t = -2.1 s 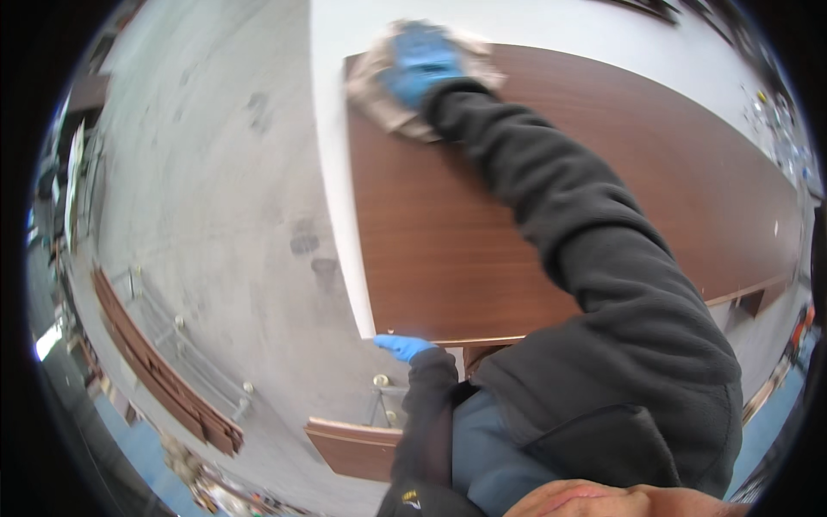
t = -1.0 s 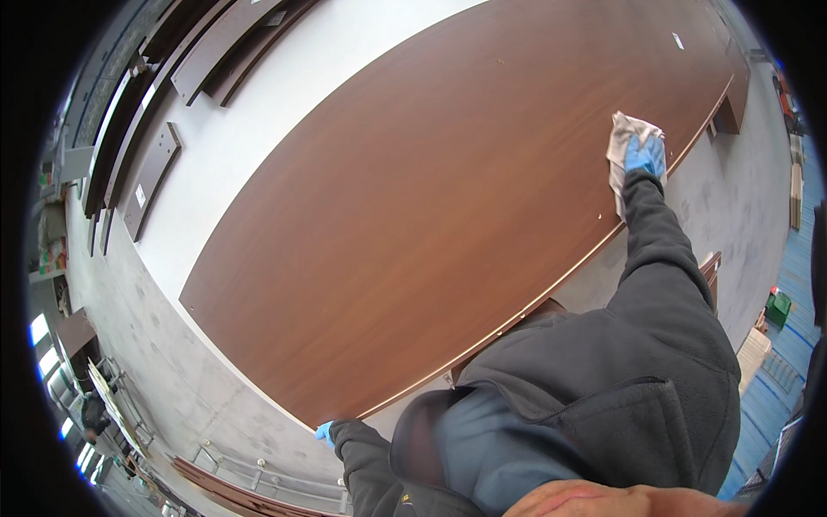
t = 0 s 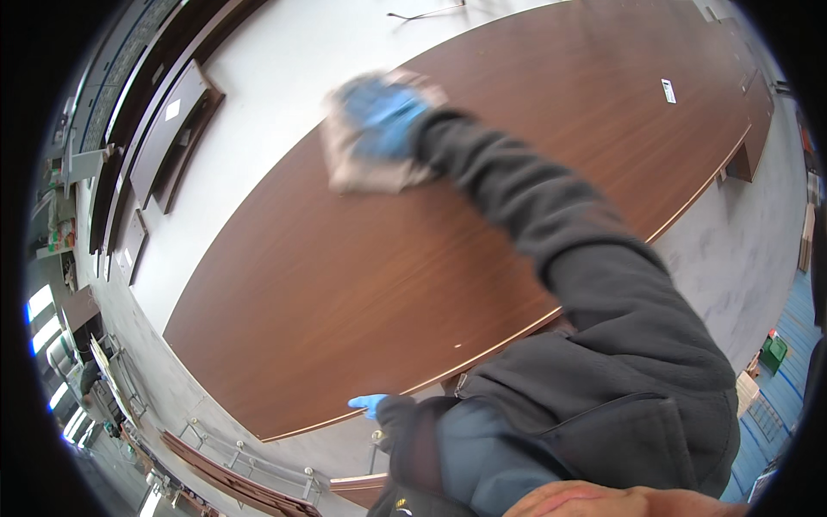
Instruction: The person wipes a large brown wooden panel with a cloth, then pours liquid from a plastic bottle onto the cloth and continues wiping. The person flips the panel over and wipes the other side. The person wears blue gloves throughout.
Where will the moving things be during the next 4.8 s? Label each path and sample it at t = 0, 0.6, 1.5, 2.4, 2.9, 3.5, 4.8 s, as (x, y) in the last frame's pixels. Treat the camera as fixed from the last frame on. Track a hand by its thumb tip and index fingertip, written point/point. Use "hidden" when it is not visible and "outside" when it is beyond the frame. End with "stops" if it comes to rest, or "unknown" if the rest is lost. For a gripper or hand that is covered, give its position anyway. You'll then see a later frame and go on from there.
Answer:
beige wiping cloth: (381, 132) (624, 98) (414, 269) (666, 43) (453, 96) (568, 43) (361, 130)
left hand: (347, 399)/(372, 406) (349, 406)/(369, 398) (403, 400)/(408, 386) (471, 352)/(480, 353) (480, 343)/(478, 339) (490, 340)/(483, 344) (494, 341)/(490, 344)
right hand: (363, 135)/(375, 121) (609, 70)/(623, 67) (418, 299)/(380, 281) (653, 23)/(666, 19) (426, 117)/(405, 73) (537, 49)/(532, 14) (340, 173)/(319, 141)

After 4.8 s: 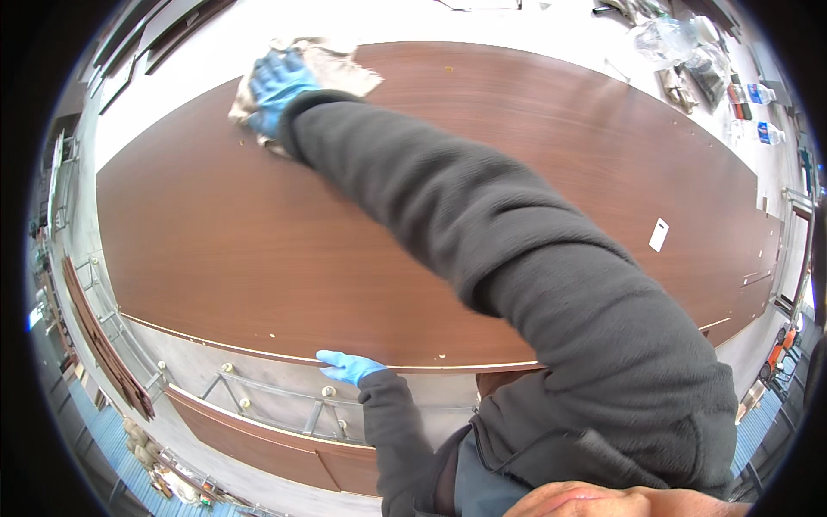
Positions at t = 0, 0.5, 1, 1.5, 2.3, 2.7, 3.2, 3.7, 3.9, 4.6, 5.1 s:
beige wiping cloth: (297, 90) (481, 81) (699, 192) (407, 248) (492, 107) (202, 105) (330, 67) (338, 64) (214, 98) (251, 92) (596, 98)
left hand: (318, 353)/(321, 353) (315, 347)/(318, 351) (313, 343)/(318, 348) (311, 343)/(317, 335) (254, 338)/(266, 336) (265, 345)/(279, 343) (264, 343)/(279, 343) (271, 344)/(287, 343) (271, 344)/(288, 343) (261, 344)/(269, 331) (331, 343)/(342, 337)
right hand: (251, 122)/(258, 83) (455, 103)/(450, 65) (689, 166)/(704, 158) (383, 282)/(369, 233) (447, 115)/(469, 64) (168, 136)/(178, 101) (303, 83)/(301, 46) (315, 82)/(313, 48) (193, 123)/(195, 91) (217, 125)/(224, 76) (567, 101)/(572, 56)

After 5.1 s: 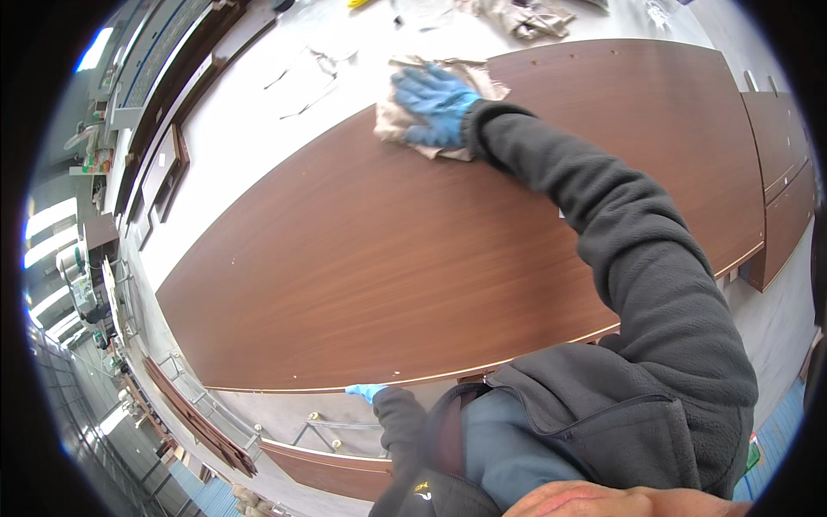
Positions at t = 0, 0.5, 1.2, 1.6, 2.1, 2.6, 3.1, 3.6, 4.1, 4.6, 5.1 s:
beige wiping cloth: (435, 106) (677, 105) (329, 314) (387, 303) (716, 128) (700, 86) (534, 237) (727, 222) (568, 237) (653, 231) (465, 271)
left hand: (347, 375)/(362, 369) (354, 380)/(372, 380) (367, 396)/(380, 381) (405, 410)/(422, 391) (446, 360)/(455, 353) (444, 366)/(456, 365) (446, 358)/(455, 362) (447, 362)/(462, 356) (458, 345)/(448, 347) (457, 352)/(461, 338) (474, 344)/(477, 329)
right hand: (403, 133)/(393, 86) (655, 95)/(667, 68) (323, 353)/(306, 320) (386, 344)/(360, 319) (696, 119)/(709, 98) (674, 62)/(685, 55) (526, 283)/(506, 241) (705, 240)/(711, 208) (546, 287)/(530, 246) (632, 270)/(625, 233) (449, 309)/(429, 277)

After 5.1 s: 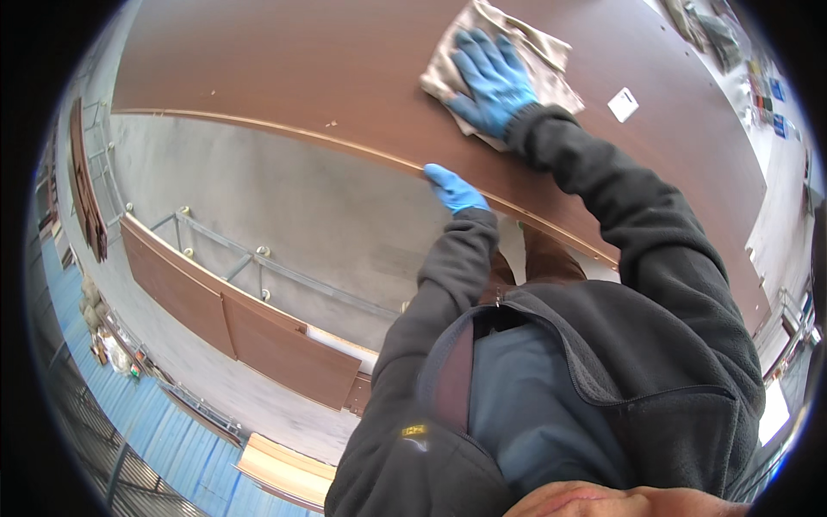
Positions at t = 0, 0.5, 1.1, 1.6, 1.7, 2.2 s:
beige wiping cloth: (499, 72) (411, 103) (651, 240) (386, 84) (327, 56) (221, 59)
left hand: (426, 165)/(429, 163) (404, 228)/(407, 224) (405, 284)/(422, 292) (354, 273)/(363, 274) (352, 288)/(360, 290) (388, 298)/(399, 301)
right hand: (451, 93)/(460, 52) (375, 144)/(366, 103) (621, 268)/(629, 234) (367, 121)/(357, 84) (304, 85)/(297, 53) (186, 90)/(188, 68)

